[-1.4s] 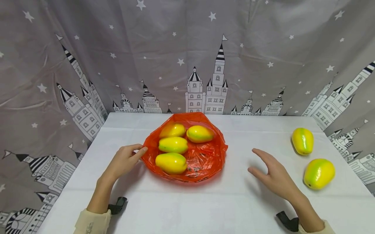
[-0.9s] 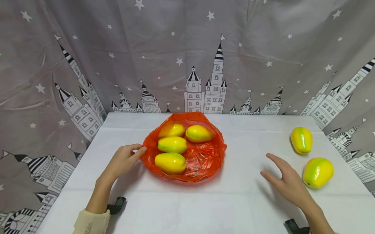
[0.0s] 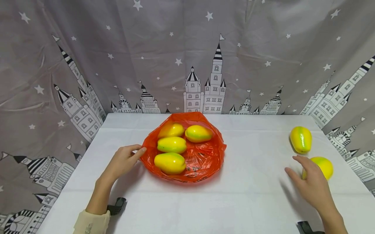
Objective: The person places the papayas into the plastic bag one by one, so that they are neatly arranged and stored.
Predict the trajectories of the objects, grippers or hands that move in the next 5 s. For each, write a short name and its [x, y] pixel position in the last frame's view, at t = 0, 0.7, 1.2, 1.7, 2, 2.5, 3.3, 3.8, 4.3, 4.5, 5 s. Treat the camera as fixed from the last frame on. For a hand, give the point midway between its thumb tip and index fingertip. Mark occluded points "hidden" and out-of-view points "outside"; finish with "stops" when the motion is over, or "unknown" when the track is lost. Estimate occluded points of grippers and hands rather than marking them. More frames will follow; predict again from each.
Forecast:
yellow-green papaya: [321, 169] [315, 171] [315, 171] [310, 174] [307, 175] [302, 174] [294, 173] [292, 172] [287, 170] [286, 168] [269, 168]
right hand: [281, 162] [303, 161] [306, 163] [300, 163] [296, 164] [291, 167] [284, 170] [282, 170] [277, 168] [277, 165] [259, 165]

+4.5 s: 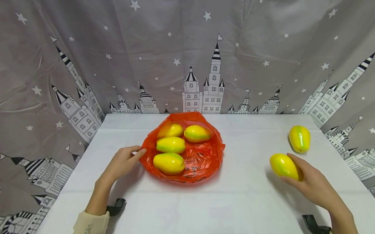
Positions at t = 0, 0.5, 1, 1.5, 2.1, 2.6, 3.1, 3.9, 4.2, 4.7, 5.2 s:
yellow-green papaya: [285, 168] [267, 167] [250, 169] [229, 168] [216, 166] [208, 162] [199, 154] [196, 146] stops
right hand: [276, 165] [258, 165] [240, 167] [219, 167] [207, 167] [199, 162] [193, 152] [188, 146] stops

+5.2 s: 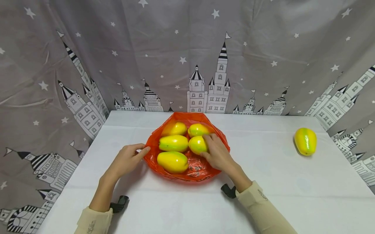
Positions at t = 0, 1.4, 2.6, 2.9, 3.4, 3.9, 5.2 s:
right hand: [193, 144] [194, 144] [205, 147] [213, 150] [225, 154] [236, 155] [280, 158]

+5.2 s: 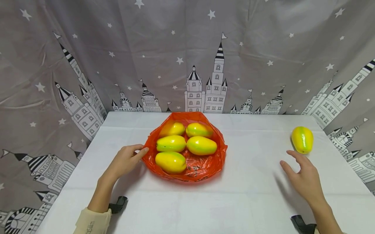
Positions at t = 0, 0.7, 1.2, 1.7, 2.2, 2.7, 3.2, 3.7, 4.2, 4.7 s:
yellow-green papaya: [302, 140] [302, 140] [302, 140] [301, 139] [301, 140] [296, 144] [295, 147] stops
right hand: [277, 156] [291, 149] [290, 140] [291, 135] [294, 137] [289, 141] [285, 141] [287, 142] [285, 145] [285, 145]

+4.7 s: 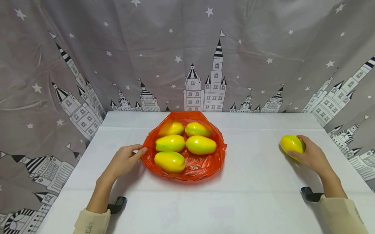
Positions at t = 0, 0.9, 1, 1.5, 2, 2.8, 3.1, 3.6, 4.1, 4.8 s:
yellow-green papaya: [292, 147] [281, 148] [280, 149] [274, 151] [265, 154] [244, 154] [235, 156] [219, 156] [199, 157] [196, 159]
right hand: [285, 144] [274, 146] [272, 147] [265, 149] [256, 151] [234, 152] [226, 154] [210, 155] [192, 157] [189, 159]

